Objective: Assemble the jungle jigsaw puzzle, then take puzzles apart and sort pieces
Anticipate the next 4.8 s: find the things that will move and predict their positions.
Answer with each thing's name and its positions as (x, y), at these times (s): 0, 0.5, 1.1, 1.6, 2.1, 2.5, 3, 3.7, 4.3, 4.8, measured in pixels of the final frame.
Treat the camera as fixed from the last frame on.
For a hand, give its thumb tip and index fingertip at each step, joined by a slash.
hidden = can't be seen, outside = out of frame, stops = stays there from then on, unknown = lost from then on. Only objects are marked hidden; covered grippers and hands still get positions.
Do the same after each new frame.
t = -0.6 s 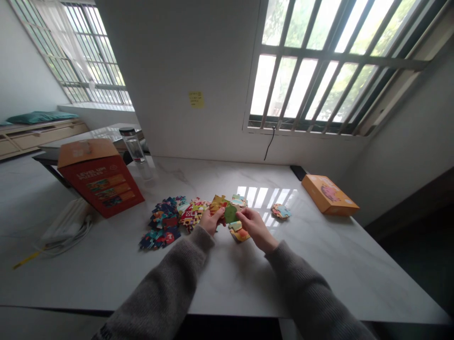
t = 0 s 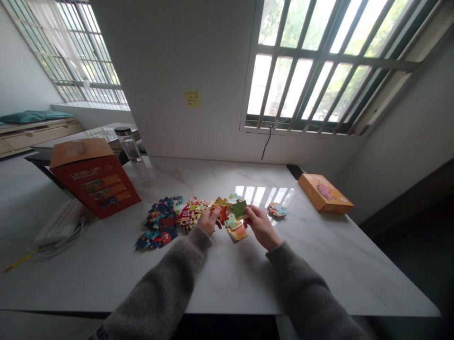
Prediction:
green puzzle piece: (238, 209) (237, 209) (245, 199) (236, 197) (236, 197) (236, 197) (236, 197) (236, 197) hidden hidden
orange and red puzzle piece: (221, 211) (228, 216) (213, 204) (216, 204) (233, 207) (233, 209) (236, 208) (241, 206) (258, 197) (253, 198)
yellow puzzle piece: hidden hidden hidden hidden (215, 207) (229, 218) (230, 210) (233, 210) (236, 197) (236, 200)
left hand: (222, 206)/(224, 212) (230, 213)/(231, 220) (214, 200)/(215, 207) (217, 203)/(217, 205) (216, 203)/(216, 207) (232, 217)/(221, 218) (228, 212)/(224, 212) (235, 220)/(228, 204) (233, 203)/(234, 193) (234, 203)/(234, 194)
right hand: (246, 207)/(244, 212) (239, 213)/(236, 206) (249, 200)/(247, 197) (240, 196)/(238, 194) (241, 207)/(243, 213) (238, 213)/(235, 217) (238, 210)/(236, 217) (242, 209)/(241, 215) (261, 204)/(259, 203) (259, 202)/(260, 199)

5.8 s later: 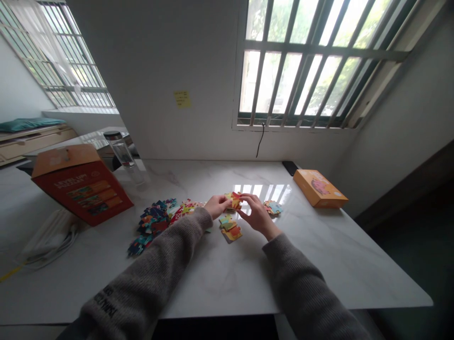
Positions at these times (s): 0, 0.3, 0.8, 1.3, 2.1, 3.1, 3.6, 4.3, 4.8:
mint and lime puzzle piece: (227, 222) (227, 222) (227, 222) (230, 223) (230, 213) (228, 198) (229, 196) (229, 196) hidden
orange and yellow corner puzzle piece: (233, 233) (233, 233) (233, 233) (233, 233) (233, 233) (233, 233) (232, 231) (229, 213) (228, 197)
left hand: (234, 201)/(229, 203) (230, 214)/(231, 196) (229, 202)/(226, 192) (233, 230)/(231, 212) (226, 227)/(229, 205) (213, 209)/(215, 203) (227, 238)/(224, 226) (227, 213)/(222, 217) (196, 193)/(197, 193)
right hand: (239, 210)/(237, 200) (240, 212)/(235, 200) (248, 206)/(243, 197) (243, 212)/(237, 206) (236, 212)/(232, 205) (235, 201)/(232, 198) (232, 244)/(234, 229) (230, 223)/(228, 209) (232, 201)/(231, 198)

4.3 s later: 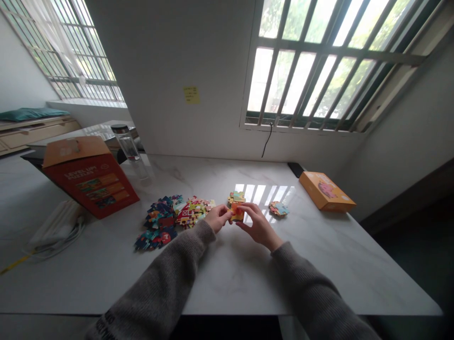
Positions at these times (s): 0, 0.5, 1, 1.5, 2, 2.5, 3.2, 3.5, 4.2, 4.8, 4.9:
orange and yellow corner puzzle piece: (237, 212) (235, 196) stops
left hand: (235, 212)/(230, 216) (205, 190)/(205, 190) (213, 197)/(214, 196) (217, 200)/(218, 200) (214, 199)/(216, 198) (218, 202)/(220, 202) (219, 204)/(221, 203) (219, 204)/(222, 203) (227, 215)/(228, 208) (206, 231)/(208, 215) (210, 224)/(211, 211)
right hand: (238, 222)/(236, 208) (238, 201)/(238, 198) (239, 210)/(236, 198) (241, 209)/(236, 194) (238, 217)/(237, 202) (232, 201)/(238, 195) (235, 215)/(231, 209) (231, 218)/(225, 212) (251, 210)/(248, 207) (218, 229)/(218, 220) (222, 227)/(221, 218)

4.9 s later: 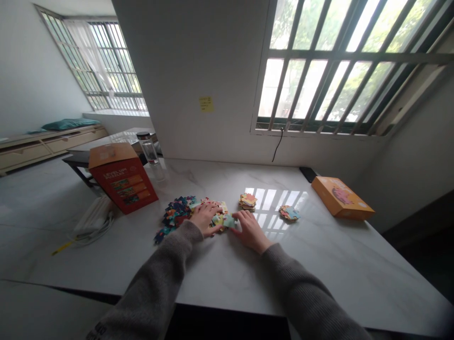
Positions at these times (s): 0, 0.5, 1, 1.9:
plain mint puzzle piece: (231, 223) (238, 209) (247, 198) (246, 197)
left hand: (221, 224)/(222, 211) (228, 207)/(228, 212) (221, 203)/(223, 205) (222, 231)/(226, 214)
right hand: (233, 227)/(232, 219) (244, 215)/(240, 208) (252, 202)/(249, 201) (235, 230)/(233, 218)

